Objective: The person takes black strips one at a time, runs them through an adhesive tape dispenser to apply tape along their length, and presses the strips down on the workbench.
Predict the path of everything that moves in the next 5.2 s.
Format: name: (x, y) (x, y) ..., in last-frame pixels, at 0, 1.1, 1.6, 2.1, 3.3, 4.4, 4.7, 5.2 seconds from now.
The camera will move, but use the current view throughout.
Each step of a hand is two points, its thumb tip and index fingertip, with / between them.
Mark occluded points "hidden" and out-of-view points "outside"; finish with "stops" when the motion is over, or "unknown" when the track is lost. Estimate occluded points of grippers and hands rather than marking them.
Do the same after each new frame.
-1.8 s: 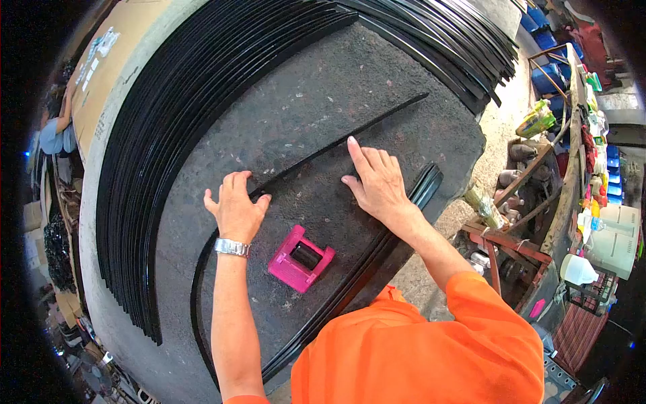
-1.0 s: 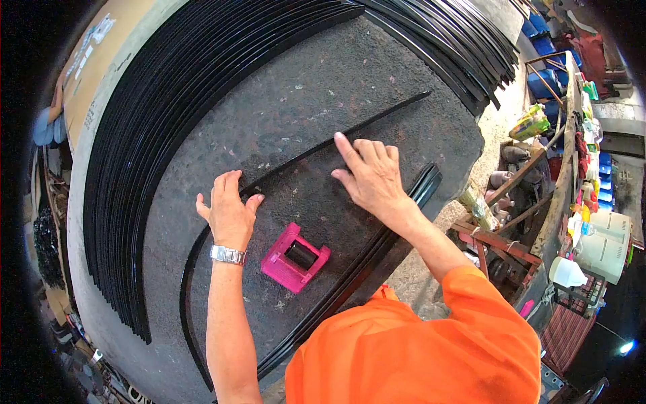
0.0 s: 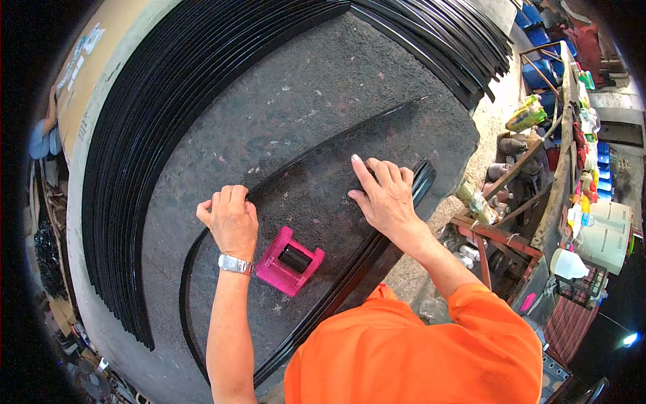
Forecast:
long black strip: (205, 233) (205, 234) (204, 235) (205, 232) (180, 336) (179, 318) (180, 296) (199, 243)
right hand: (355, 195)/(356, 160) (320, 195)/(315, 157) (310, 202)/(301, 164) (381, 164)/(395, 129) (270, 331)/(253, 326) (251, 342)/(234, 334) (285, 325)/(267, 313) (369, 137)/(334, 107)

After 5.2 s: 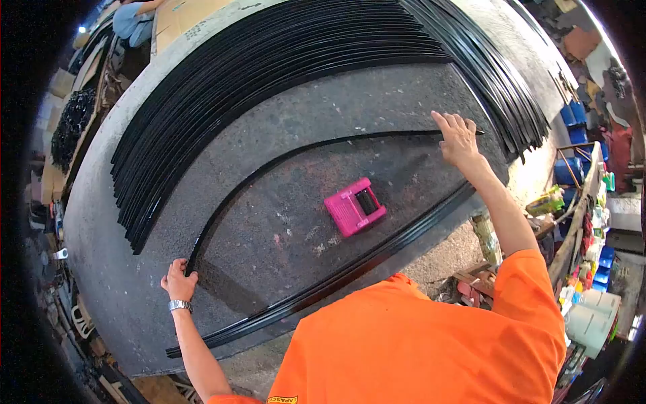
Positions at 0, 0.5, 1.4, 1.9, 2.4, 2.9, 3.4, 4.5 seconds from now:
long black strip: (295, 153) (306, 153) (283, 101) (292, 99) (266, 102) stops
left hand: (193, 275)/(184, 263) (189, 268)/(185, 261) (172, 203)/(168, 195) (173, 196)/(167, 188) (228, 261)/(215, 253) (231, 261)/(215, 253) (236, 266)/(217, 256) (238, 309)/(222, 291)
right hand: (446, 141)/(435, 112) (444, 127)/(428, 108) (422, 65)/(410, 48) (415, 74)/(416, 63) (434, 76)/(443, 71) (432, 113)/(438, 100) (320, 224)/(314, 202) (228, 275)/(228, 270)

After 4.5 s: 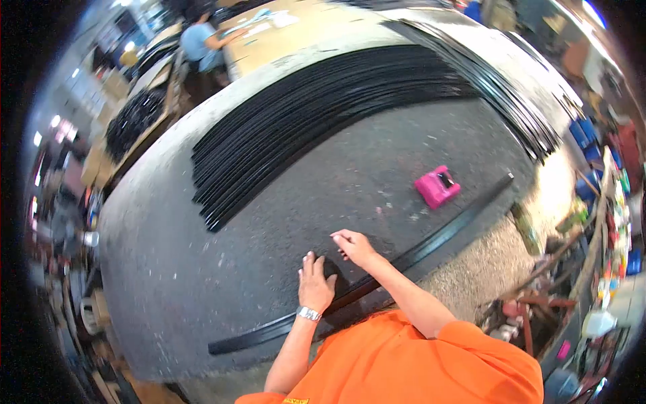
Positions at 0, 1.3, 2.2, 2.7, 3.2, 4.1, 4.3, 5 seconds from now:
long black strip: hidden (413, 259) (444, 245) (471, 184) (568, 76) (538, 69) (523, 72) (515, 76)
left hand: (333, 278)/(320, 258) (429, 258)/(424, 249) (355, 310)/(342, 309) (326, 303)/(303, 306) unknown
right hand: (334, 237)/(330, 237) (494, 207)/(495, 194) (517, 185)/(518, 183) (526, 183)/(526, 181) (506, 164)/(503, 160) (464, 164)/(461, 162) (454, 171)/(451, 169) (449, 166)/(448, 164)

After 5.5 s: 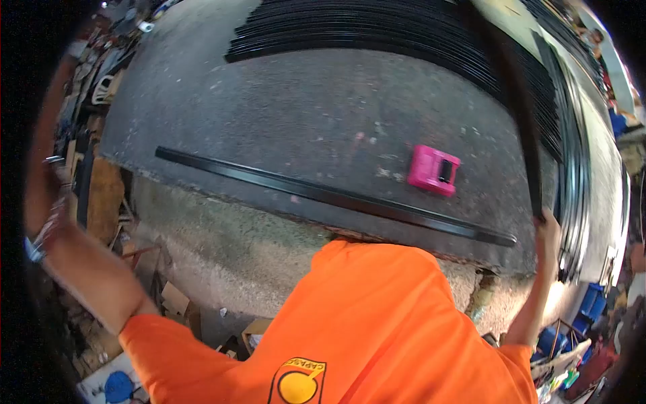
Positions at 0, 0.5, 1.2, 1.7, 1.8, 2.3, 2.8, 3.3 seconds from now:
long black strip: (485, 35) (321, 169) (317, 137) (347, 138) (338, 133) (325, 137) (377, 150) (444, 163)
right hand: (538, 220)/(538, 213) (479, 241)/(479, 229) (397, 161)/(400, 155) (428, 168)/(432, 162) (420, 166)/(424, 161) (408, 162)/(411, 159) (447, 172)/(446, 165) (521, 210)/(521, 206)

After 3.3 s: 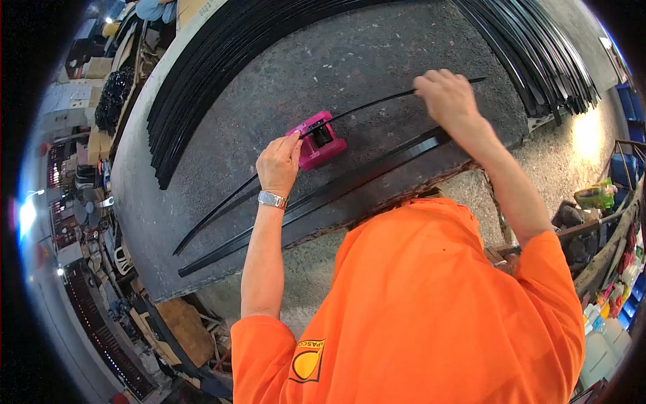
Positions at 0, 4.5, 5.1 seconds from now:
long black strip: (288, 143) (206, 196) (262, 163)
left hand: (300, 142)/(298, 134) (131, 321)/(130, 322) (166, 273)/(164, 276)
right hand: (426, 91)/(421, 87) (285, 145)/(286, 141) (423, 92)/(424, 88)

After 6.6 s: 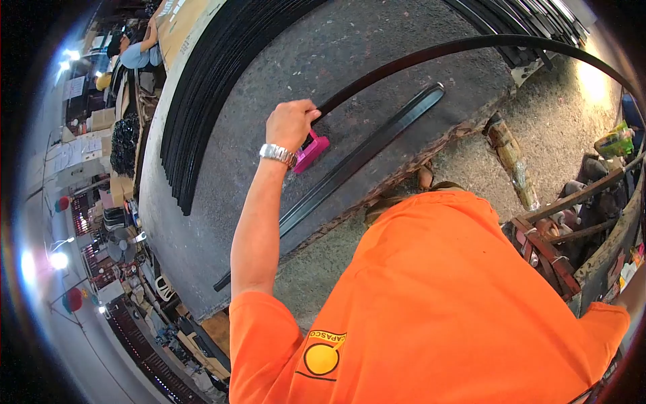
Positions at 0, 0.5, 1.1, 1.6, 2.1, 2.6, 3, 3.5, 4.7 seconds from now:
long black strip: (473, 44) (536, 49) (430, 13) outside outside (301, 51) (237, 178) (240, 207) (294, 140)

